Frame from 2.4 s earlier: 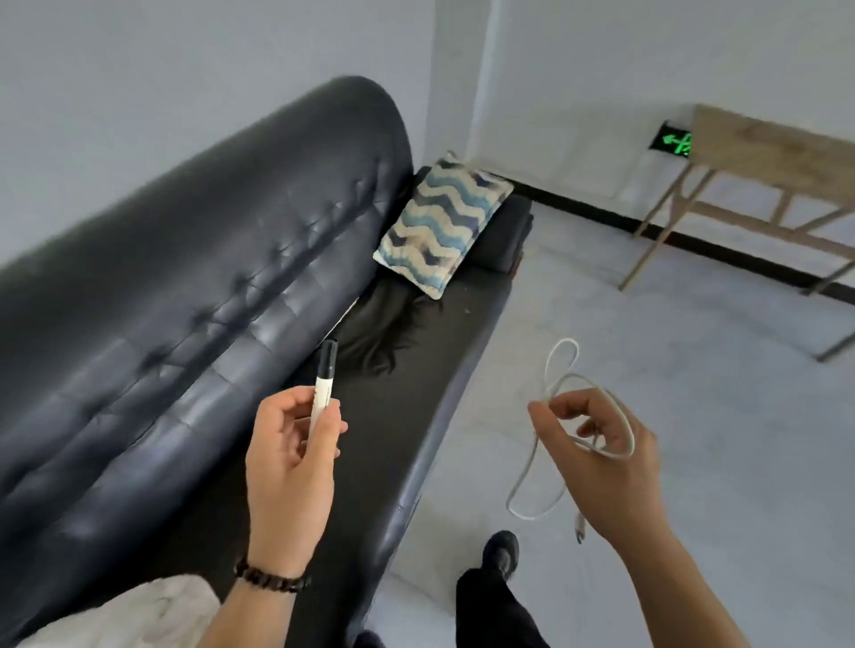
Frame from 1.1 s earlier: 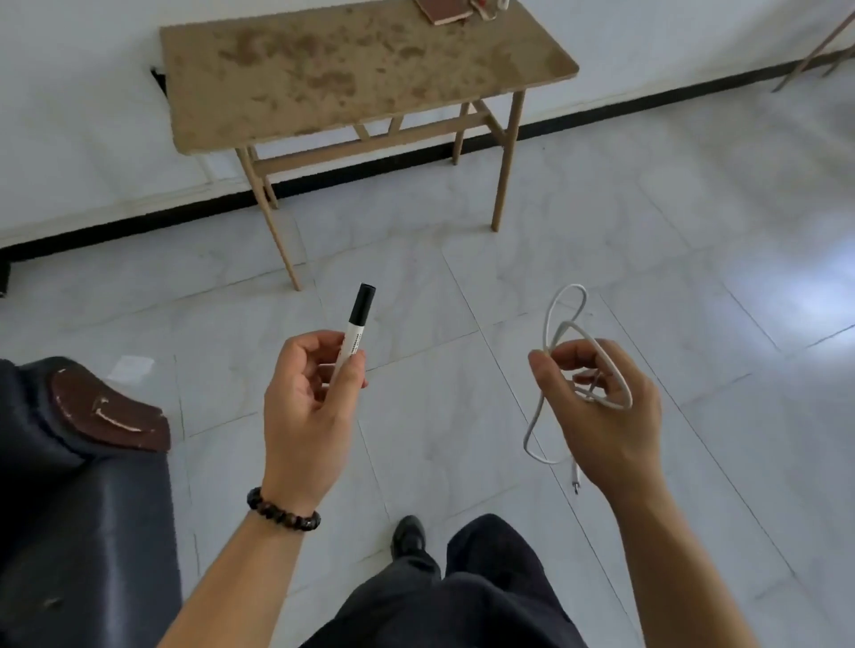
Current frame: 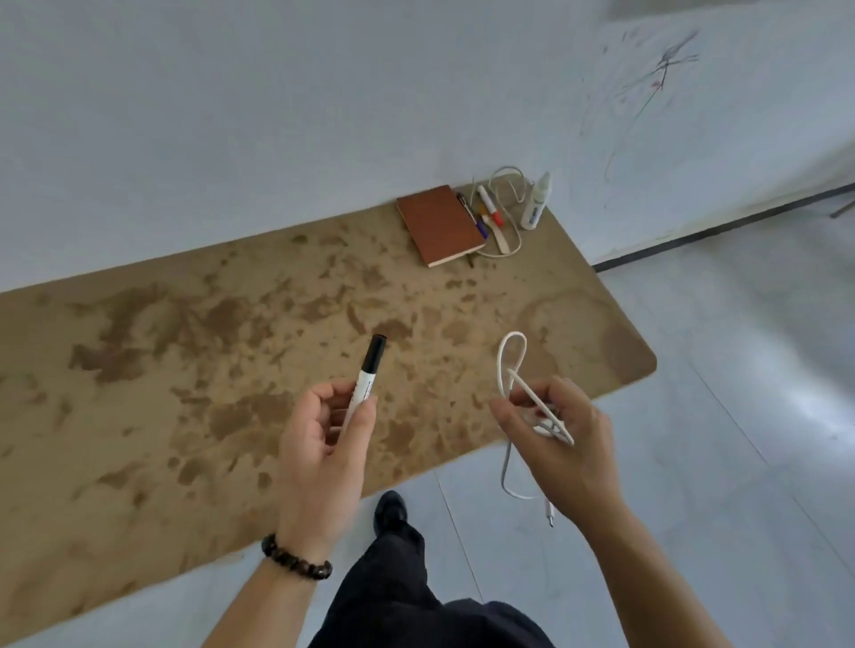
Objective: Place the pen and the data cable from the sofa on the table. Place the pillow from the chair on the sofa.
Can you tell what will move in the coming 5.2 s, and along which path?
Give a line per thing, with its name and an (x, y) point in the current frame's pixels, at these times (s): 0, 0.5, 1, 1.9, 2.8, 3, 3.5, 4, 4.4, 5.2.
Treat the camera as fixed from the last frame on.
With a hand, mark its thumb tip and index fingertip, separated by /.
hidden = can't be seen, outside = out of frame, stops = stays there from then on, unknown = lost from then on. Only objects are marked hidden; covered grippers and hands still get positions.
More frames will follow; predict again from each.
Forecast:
white marker pen with black cap: (362, 389) (441, 168) (450, 191) (477, 175) (471, 173) (471, 173) hidden hidden hidden hidden
white data cable: (526, 414) (520, 209) (481, 204) (498, 228) (498, 228) (498, 228) hidden hidden hidden hidden
left hand: (370, 398)/(363, 386) (438, 181)/(432, 177) (449, 204)/(437, 199) (459, 184)/(450, 178) (263, 366)/(230, 351) (298, 488)/(257, 480) outside unknown
right hand: (493, 400)/(509, 408) (504, 183)/(511, 192) (481, 215)/(506, 192) (484, 255)/(494, 231) (456, 273)/(442, 238) (451, 316)/(427, 282) outside outside unknown

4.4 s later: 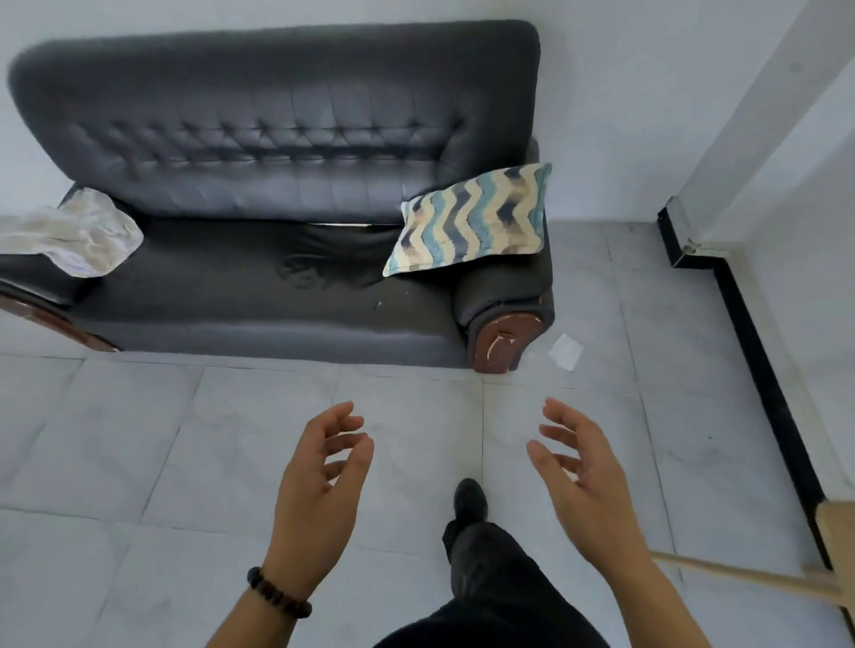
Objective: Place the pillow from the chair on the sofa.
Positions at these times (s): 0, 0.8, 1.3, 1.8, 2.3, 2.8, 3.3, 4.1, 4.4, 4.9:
blue and cream zigzag pillow: (472, 219) (472, 219) (472, 219) (480, 226) (384, 195) (373, 230) (375, 231) (382, 229) stops
left hand: (364, 443)/(357, 413) (321, 128)/(320, 111) (399, 174)/(399, 166) (424, 222)/(414, 231) (334, 181)/(329, 188) (320, 217)/(319, 220) (346, 182)/(333, 176) (335, 214)/(332, 213) (322, 211)/(318, 213) (156, 149)/(134, 138)
right hand: (535, 446)/(548, 405) (405, 129)/(416, 105) (456, 178)/(470, 172) (469, 201)/(484, 202) (401, 199)/(405, 191) (382, 221)/(391, 224) (377, 195)/(395, 173) (370, 211)/(376, 213) (368, 208)/(372, 208) (269, 102)/(270, 84)

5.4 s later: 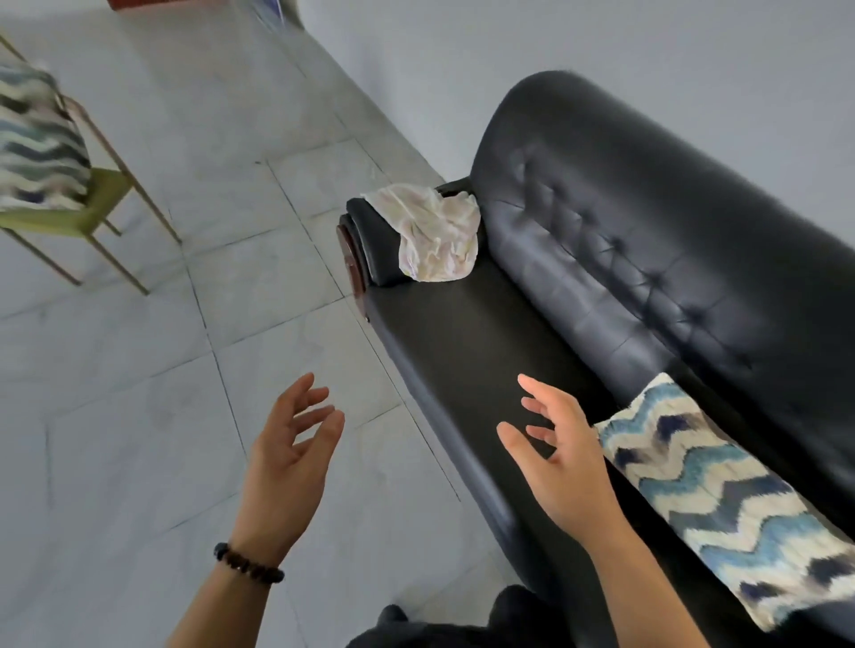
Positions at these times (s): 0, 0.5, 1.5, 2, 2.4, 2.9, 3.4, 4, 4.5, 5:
blue and cream zigzag pillow: (36, 138) (36, 138) (36, 138) (36, 138) (36, 138) (25, 139) outside outside (16, 91) (60, 193)
left hand: (335, 414)/(315, 373) (233, 230)/(221, 210) outside outside outside outside outside outside outside outside
right hand: (504, 428)/(517, 378) (346, 234)/(356, 209) (25, 41)/(26, 25) outside outside outside/(39, 67) outside outside outside outside

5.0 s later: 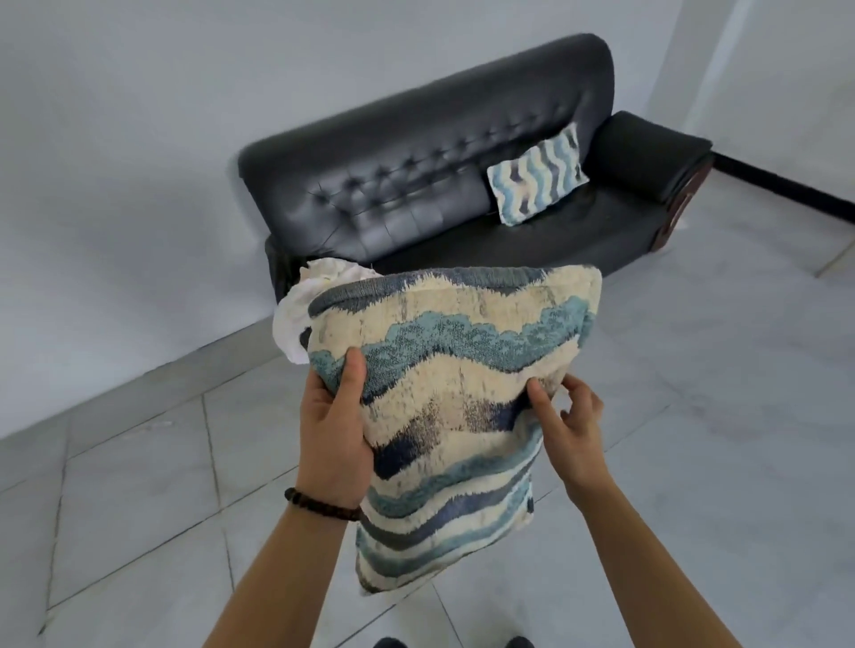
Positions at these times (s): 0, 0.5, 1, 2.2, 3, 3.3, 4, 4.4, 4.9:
blue and cream zigzag pillow: (445, 414) (450, 234) (462, 149) (452, 194) (446, 185) (437, 191) (436, 214) (434, 206) (432, 199)
left hand: (357, 351)/(351, 329) (389, 173)/(382, 167) (419, 119)/(413, 113) (419, 197)/(408, 200) (398, 190)/(389, 193) (414, 196)/(396, 193) (416, 237)/(407, 248) (414, 224)/(396, 222) (402, 236)/(392, 235)
right hand: (534, 383)/(546, 375) (506, 204)/(515, 213) (502, 131)/(510, 137) (447, 223)/(436, 221) (475, 165)/(472, 160) (474, 194)/(475, 180) (475, 220)/(484, 223) (468, 221)/(477, 213) (449, 222)/(460, 218)

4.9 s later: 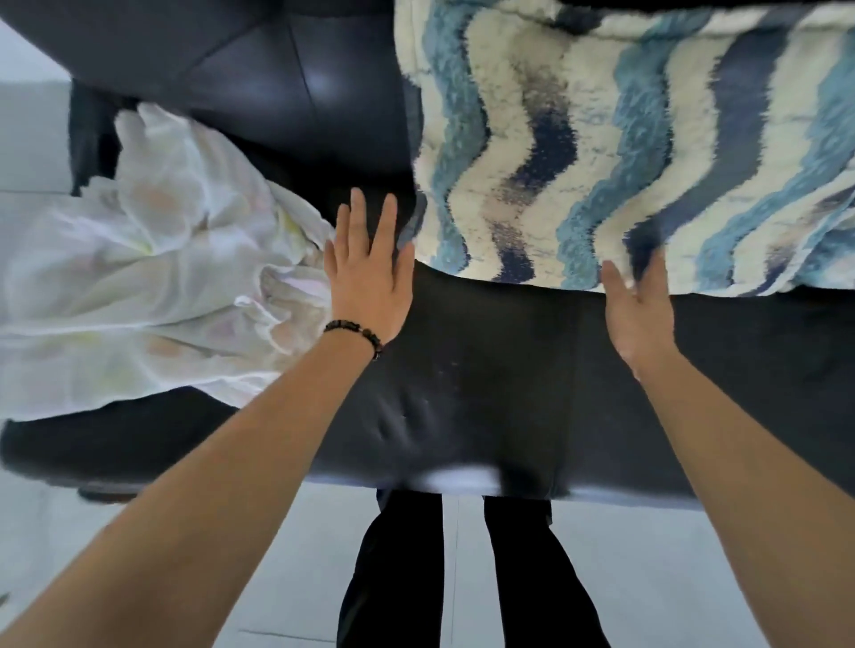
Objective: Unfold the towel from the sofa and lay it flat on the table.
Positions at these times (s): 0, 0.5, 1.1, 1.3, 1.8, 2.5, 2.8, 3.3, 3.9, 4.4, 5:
blue and cream zigzag pillow: (621, 147) (410, 222) (410, 222) (410, 222) (410, 222) (410, 222) (410, 222) (410, 222) (410, 222) hidden hidden
white towel with pastel stripes: (167, 267) (167, 267) (227, 313) (250, 306) (266, 308) (458, 329) (634, 185) hidden hidden hidden hidden
left hand: (408, 245)/(390, 203) (141, 378)/(104, 351) (311, 433)/(305, 448) (324, 388)/(314, 357) (325, 367)/(333, 286) (538, 319)/(506, 308) unknown
right hand: (607, 261)/(659, 243) (247, 349)/(228, 289) (437, 373)/(425, 344) (483, 391)/(474, 363) (442, 401)/(470, 362) (758, 383)/(802, 340) unknown

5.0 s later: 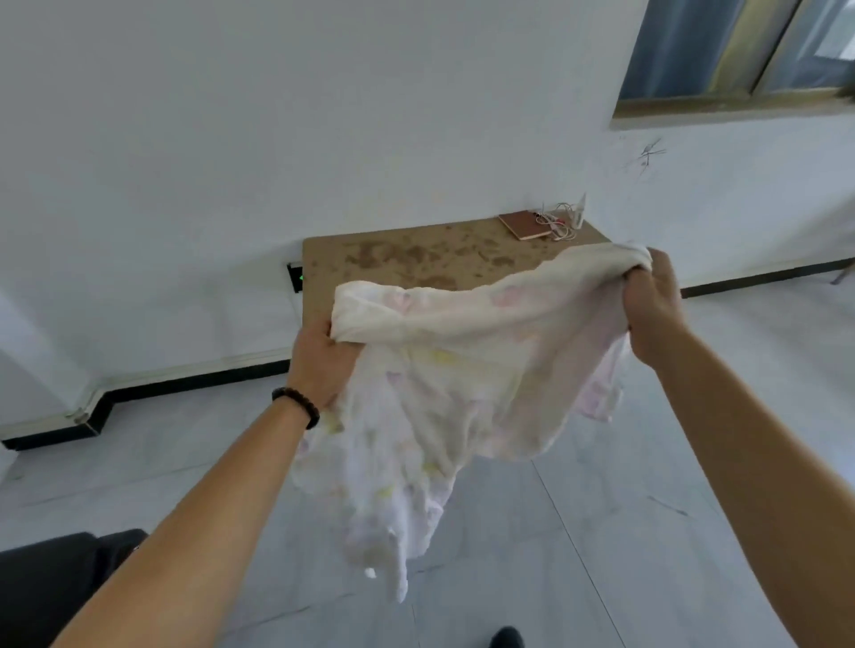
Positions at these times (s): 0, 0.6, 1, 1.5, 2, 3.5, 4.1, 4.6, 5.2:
white towel with pastel stripes: (448, 381) (449, 168) (411, 131) (439, 241) (451, 257) (432, 237) (448, 267) (447, 265) (399, 54)
left hand: (365, 329)/(368, 332) (327, 63)/(338, 56) (353, 33)/(356, 29) (412, 243)/(421, 235) (398, 273)/(402, 276) (370, 200)/(370, 190) (407, 297)/(367, 294) (376, 275)/(378, 276) outside
right hand: (634, 274)/(623, 248) (550, 87)/(545, 76) (514, 74)/(518, 67) (426, 255)/(434, 235) (516, 234)/(517, 229) (510, 242)/(513, 244) (484, 288)/(504, 277) (499, 274)/(501, 282) (502, 15)/(522, 4)

